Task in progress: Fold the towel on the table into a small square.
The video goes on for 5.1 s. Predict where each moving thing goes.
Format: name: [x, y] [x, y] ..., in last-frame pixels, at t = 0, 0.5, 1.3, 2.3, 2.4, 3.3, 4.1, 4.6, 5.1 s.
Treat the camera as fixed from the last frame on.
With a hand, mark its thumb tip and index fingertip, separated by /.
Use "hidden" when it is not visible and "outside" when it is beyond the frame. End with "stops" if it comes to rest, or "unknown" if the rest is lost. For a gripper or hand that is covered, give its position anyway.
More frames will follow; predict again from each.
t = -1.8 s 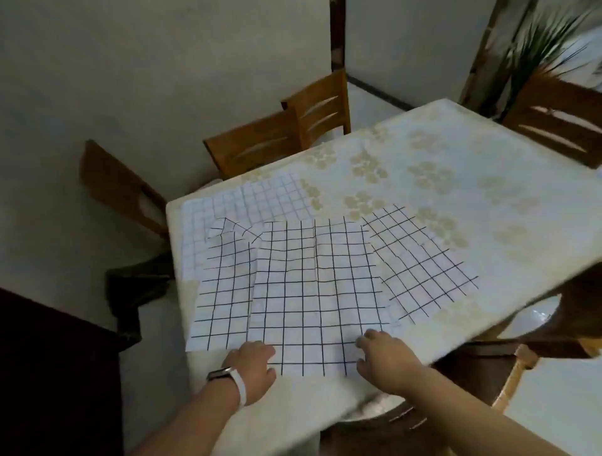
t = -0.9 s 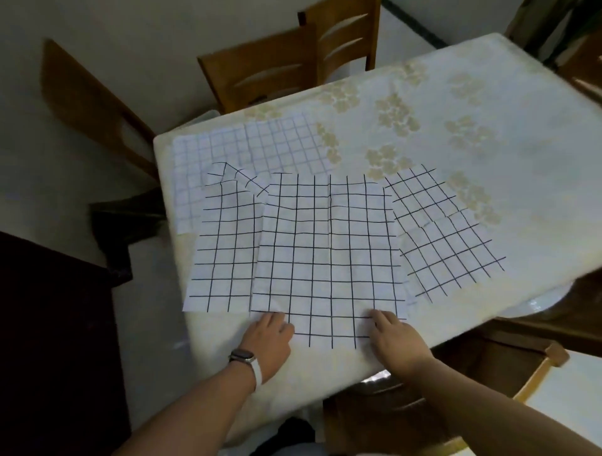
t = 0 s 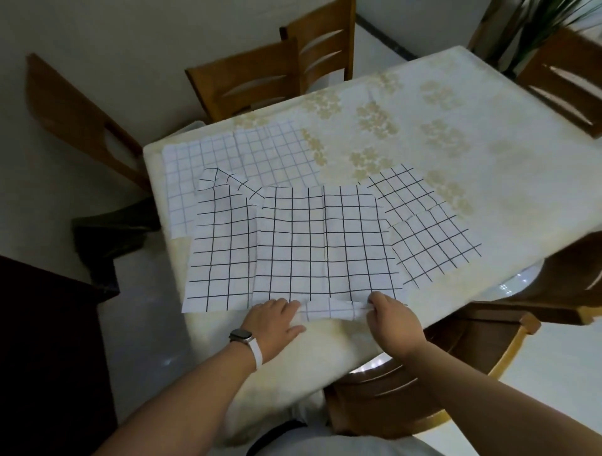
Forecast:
white grid-patterned towel: [324, 252] [324, 259] [313, 302] [323, 259] [322, 259] [322, 258] [322, 257] [322, 243] [312, 274]
left hand: [300, 325]/[294, 310] [280, 315]/[283, 318] [264, 358]/[261, 365] [270, 220]/[270, 226] [271, 219]/[271, 226] [298, 293]/[295, 272] [290, 286]/[290, 262] [264, 292]/[249, 279] [257, 285]/[256, 293]
right hand: [373, 308]/[369, 303] [381, 322]/[379, 322] [382, 362]/[385, 370] [371, 223]/[366, 226] [368, 223]/[363, 223] [347, 292]/[347, 273] [350, 292]/[350, 278] [279, 266]/[263, 253] [266, 262]/[253, 259]

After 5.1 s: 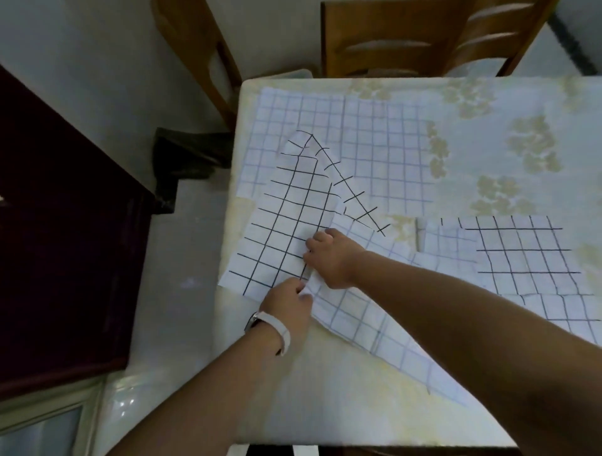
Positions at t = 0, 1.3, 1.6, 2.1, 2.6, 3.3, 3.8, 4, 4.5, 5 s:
white grid-patterned towel: [376, 315] [377, 336] [378, 322] [376, 307] [376, 307] [378, 327] [368, 322] [368, 324] [388, 340] [378, 360]
left hand: [305, 293]/[302, 303] [339, 296]/[334, 296] [331, 342]/[329, 341] [326, 353]/[342, 332] [344, 374]/[343, 333] [417, 291]/[423, 285] [423, 285]/[428, 283] [414, 283]/[413, 279] [399, 276]/[400, 277] [352, 330]/[349, 327]
right hand: [325, 270]/[311, 258] [440, 294]/[431, 285] [434, 336]/[426, 325] [418, 362]/[419, 347] [419, 369]/[415, 347] [428, 339]/[441, 327] [415, 351]/[427, 343] [419, 347]/[423, 341] [453, 341]/[452, 345] [409, 397]/[410, 398]

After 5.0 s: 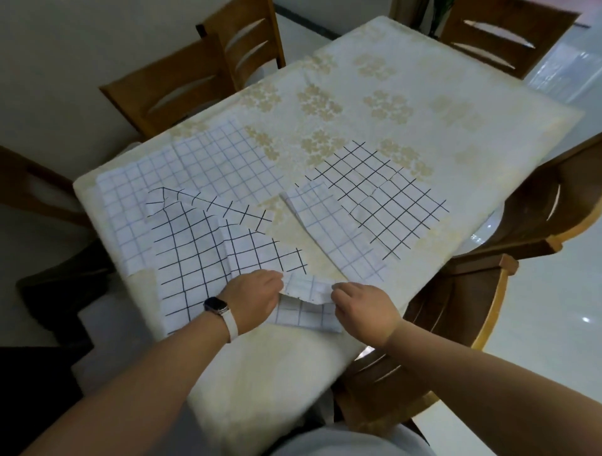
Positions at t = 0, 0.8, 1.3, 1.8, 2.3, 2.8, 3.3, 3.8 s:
white grid-patterned towel: [307, 299] [305, 304] [304, 304] [302, 303] [298, 302] [302, 299] [328, 302] [450, 316]
left hand: [273, 292]/[274, 294] [278, 328]/[277, 327] [292, 311]/[292, 281] [276, 296]/[270, 272] [273, 293]/[271, 292] [266, 294]/[267, 291] [285, 299]/[286, 286] [398, 307]/[393, 282]
right hand: [343, 306]/[343, 305] [331, 336]/[340, 332] [316, 320]/[315, 284] [323, 300]/[328, 282] [321, 300]/[323, 299] [327, 301]/[323, 290] [361, 314]/[358, 297] [495, 333]/[490, 308]

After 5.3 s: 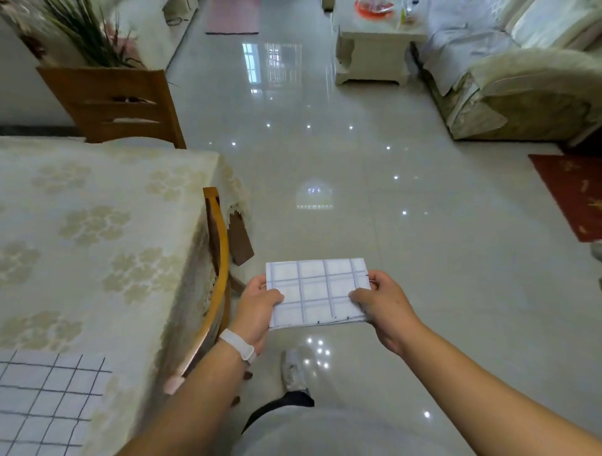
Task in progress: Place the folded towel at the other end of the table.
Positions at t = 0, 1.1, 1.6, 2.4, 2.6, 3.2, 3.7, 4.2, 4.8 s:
white grid-patterned towel: [317, 292] [293, 144] [306, 115] [234, 68] [219, 58] [193, 37] [187, 13] [146, 7] outside
left hand: [286, 297]/[284, 280] [272, 138]/[270, 137] [283, 115]/[281, 110] [215, 72]/[215, 67] [200, 62]/[198, 55] [177, 43]/[174, 38] [175, 18]/[172, 15] [132, 13]/[127, 9] [64, 4]/[59, 4]
right hand: [354, 297]/[352, 282] [319, 148]/[316, 135] [331, 115]/[328, 104] [254, 65]/[251, 56] [238, 57]/[234, 50] [210, 34]/[205, 28] [201, 5]/[195, 4] [160, 0]/outside outside

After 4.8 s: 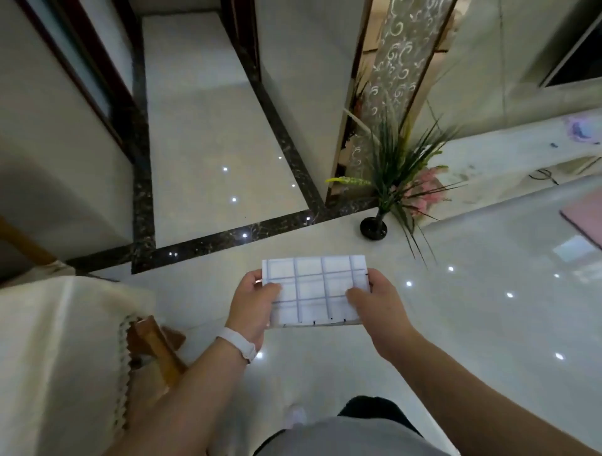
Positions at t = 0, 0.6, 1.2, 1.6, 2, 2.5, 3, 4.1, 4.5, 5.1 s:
white grid-patterned towel: [315, 291] [265, 213] [190, 211] [82, 217] [8, 273] outside outside outside outside outside
left hand: [278, 283]/[276, 271] [240, 222]/[231, 215] [168, 221]/[155, 215] [50, 226]/[39, 229] outside outside outside outside outside outside
right hand: [353, 291]/[348, 277] [292, 194]/[284, 186] [211, 186]/[202, 177] [98, 186]/[85, 179] [10, 234]/outside outside outside outside [1, 323]/outside outside

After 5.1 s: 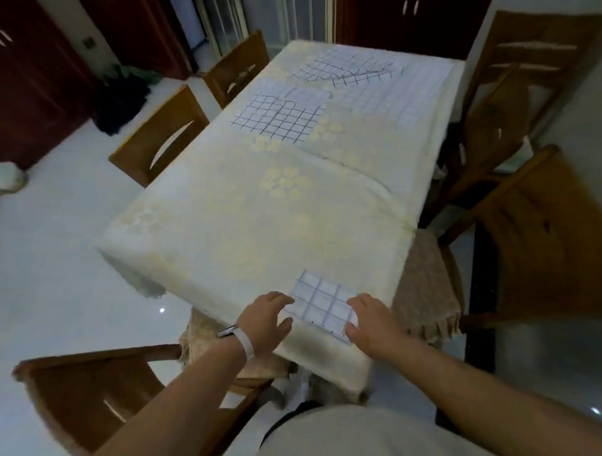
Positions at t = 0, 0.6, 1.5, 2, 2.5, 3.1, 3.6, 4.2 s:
left hand: [291, 316]/[293, 298] [213, 404]/[201, 379] outside outside outside outside outside outside
right hand: [345, 322]/[346, 301] [272, 379]/[270, 355] outside outside outside outside outside outside

